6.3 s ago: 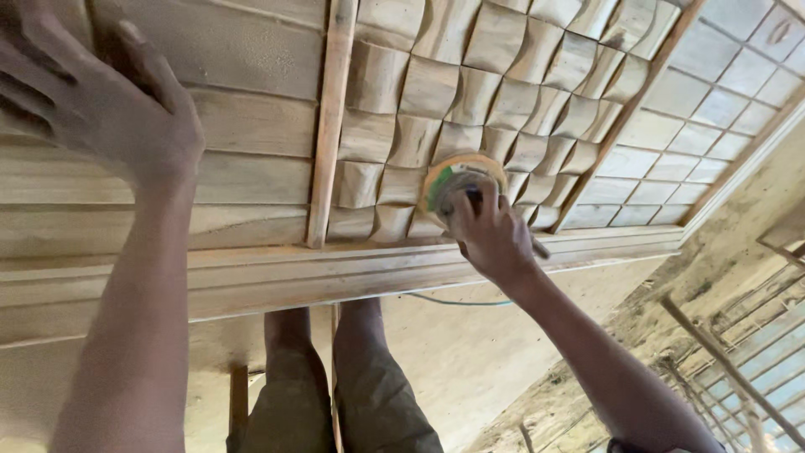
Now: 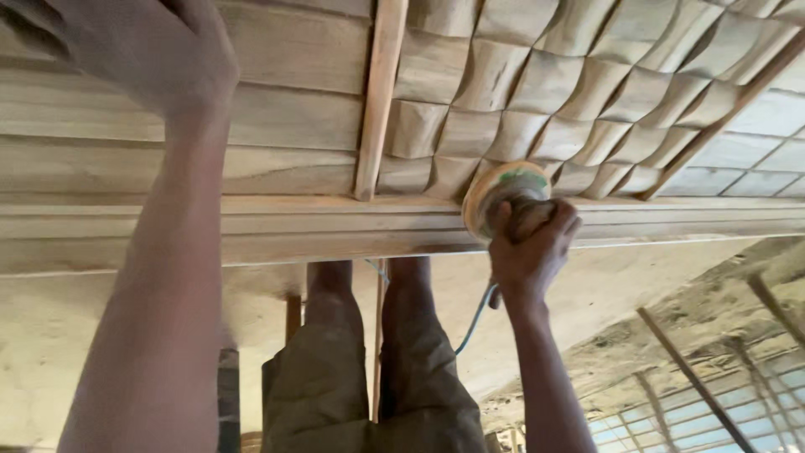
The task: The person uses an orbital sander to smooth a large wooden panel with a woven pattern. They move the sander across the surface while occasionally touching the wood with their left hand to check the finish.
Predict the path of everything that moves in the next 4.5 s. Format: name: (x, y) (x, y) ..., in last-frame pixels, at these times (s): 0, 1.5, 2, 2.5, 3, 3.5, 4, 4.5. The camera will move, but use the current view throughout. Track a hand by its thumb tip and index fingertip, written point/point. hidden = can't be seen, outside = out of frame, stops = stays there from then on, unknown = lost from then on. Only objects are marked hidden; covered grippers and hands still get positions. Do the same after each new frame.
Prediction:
orbital sander with orange and green pad: (514, 208) (586, 125) (586, 125) (586, 125) (586, 125) (503, 171) outside (489, 153)
right hand: (497, 205)/(548, 196) (12, 363)/outside (107, 369)/(48, 283) (357, 339)/(267, 261) (390, 287)/(366, 207) (483, 188)/(502, 160) outside (459, 192)/(469, 153)

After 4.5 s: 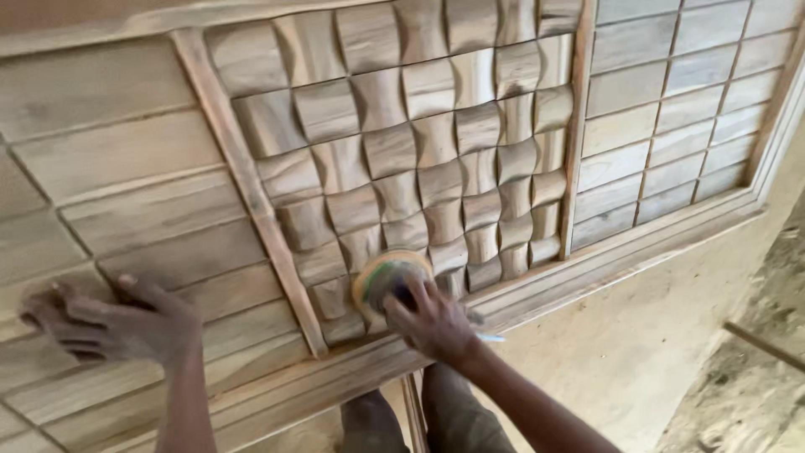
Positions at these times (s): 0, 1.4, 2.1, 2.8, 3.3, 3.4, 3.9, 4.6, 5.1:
orbital sander with orange and green pad: (396, 289) (442, 50) (396, 80) (455, 118) (446, 114) (453, 110) (442, 111) (438, 66) (449, 66)
left hand: (120, 283)/(61, 288) (134, 167)/(87, 175) (115, 176)/(72, 182) (125, 184)/(80, 182) (161, 176)/(112, 173) (158, 179)/(107, 172) (174, 182)/(121, 168) (153, 180)/(97, 174) (151, 188)/(102, 181)
right hand: (395, 322)/(386, 293) (441, 86)/outside (390, 104)/(409, 39) (448, 149)/(466, 84) (438, 116)/(461, 68) (443, 116)/(474, 68) (432, 115)/(463, 70) (431, 81)/(475, 47) (437, 85)/(476, 48)

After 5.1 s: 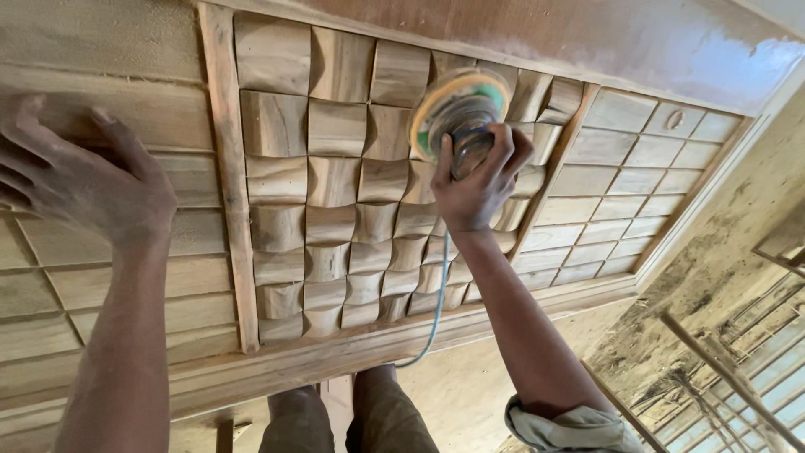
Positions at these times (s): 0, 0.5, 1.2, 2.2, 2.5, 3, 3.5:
orbital sander with orange and green pad: (465, 128) (475, 114) (453, 189) (453, 183) (419, 167) (386, 216) (414, 205)
left hand: (101, 130)/(38, 107) (115, 116)/(32, 89) (107, 108)/(32, 83) (132, 116)/(72, 97) (96, 121)/(25, 107) (87, 121)/(89, 122) (79, 128)/(95, 147)
right hand: (447, 136)/(493, 123) (462, 118)/(506, 96) (444, 212)/(443, 178) (444, 209)/(460, 174) (405, 172)/(443, 144) (372, 221)/(404, 205) (407, 214)/(441, 190)

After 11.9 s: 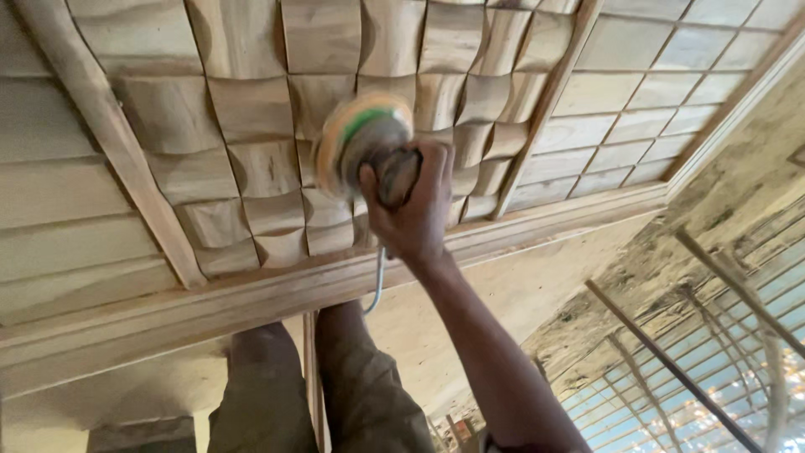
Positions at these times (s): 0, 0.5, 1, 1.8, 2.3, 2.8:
orbital sander with orange and green pad: (374, 154) (386, 219) (376, 223) (357, 229) (365, 196) (348, 214)
right hand: (364, 170)/(406, 144) (371, 243)/(404, 210) (364, 269)/(375, 244) (346, 266)/(351, 231) (350, 229)/(367, 203) (319, 248)/(341, 223)

